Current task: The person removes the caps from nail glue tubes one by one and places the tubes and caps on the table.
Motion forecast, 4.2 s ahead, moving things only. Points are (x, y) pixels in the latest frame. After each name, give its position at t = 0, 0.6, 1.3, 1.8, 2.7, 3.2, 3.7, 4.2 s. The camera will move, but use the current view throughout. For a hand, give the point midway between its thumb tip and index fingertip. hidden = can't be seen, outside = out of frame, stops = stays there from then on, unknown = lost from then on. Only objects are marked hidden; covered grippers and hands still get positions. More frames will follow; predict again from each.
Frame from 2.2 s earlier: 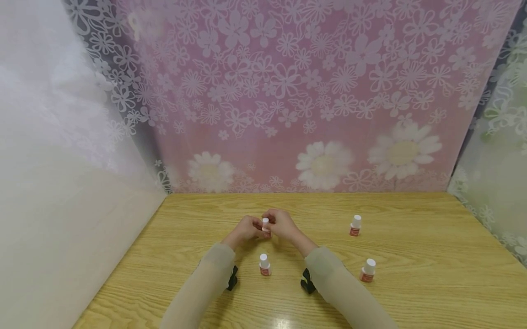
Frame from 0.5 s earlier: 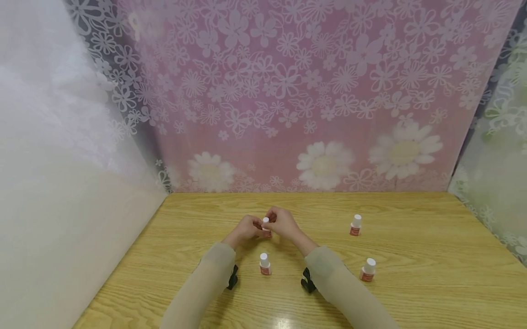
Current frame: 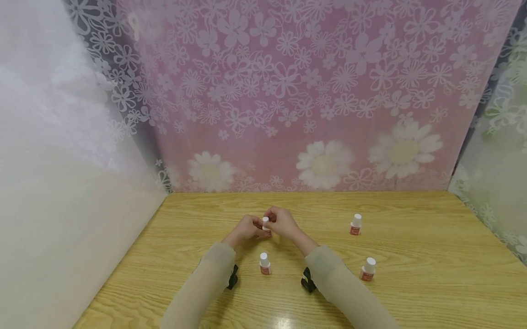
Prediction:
right hand: (270, 220) (270, 217) (270, 212) stops

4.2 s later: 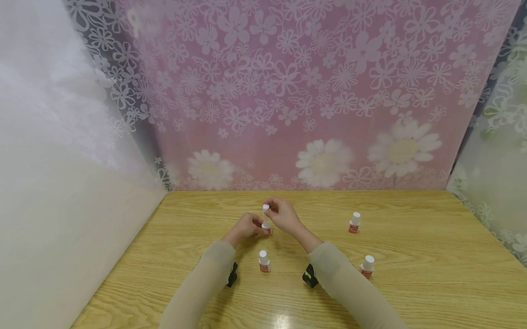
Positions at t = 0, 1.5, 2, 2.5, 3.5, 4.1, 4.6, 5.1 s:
white nail glue cap with brush: (266, 208) (276, 201) (276, 202) (276, 202) (277, 201) (279, 201) (277, 209) (276, 214)
right hand: (269, 207) (281, 198) (282, 201) (283, 203) (284, 202) (284, 201) (281, 210) (281, 215)

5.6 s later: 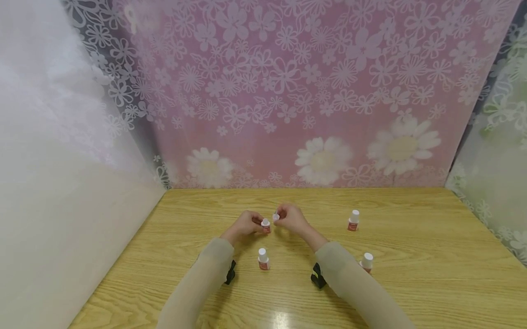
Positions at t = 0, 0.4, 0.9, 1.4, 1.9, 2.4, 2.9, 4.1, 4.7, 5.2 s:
white nail glue cap with brush: (276, 218) (274, 222) (276, 225) (275, 226) stops
left hand: (272, 227) (273, 227) (272, 227) (272, 227) (272, 226) (271, 225) (267, 222) (273, 216) (281, 218) (292, 218)
right hand: (281, 219) (280, 224) (281, 228) (281, 228) (280, 229) (279, 227) (279, 221) (282, 213) (297, 212) (307, 210)

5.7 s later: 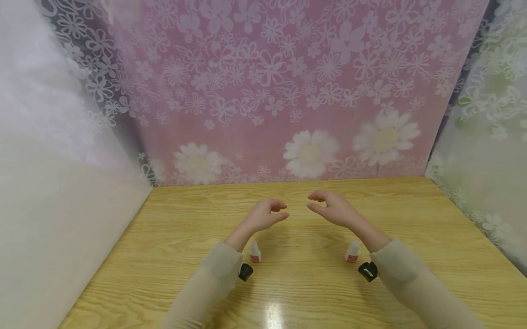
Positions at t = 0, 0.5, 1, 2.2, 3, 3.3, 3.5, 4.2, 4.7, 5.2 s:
left hand: (294, 210) (305, 209) (317, 210) (333, 206) (340, 209) (344, 211) (345, 211) (347, 214) stops
right hand: (313, 202) (327, 202) (342, 203) (355, 203) (348, 201) (347, 202) (345, 203) stops

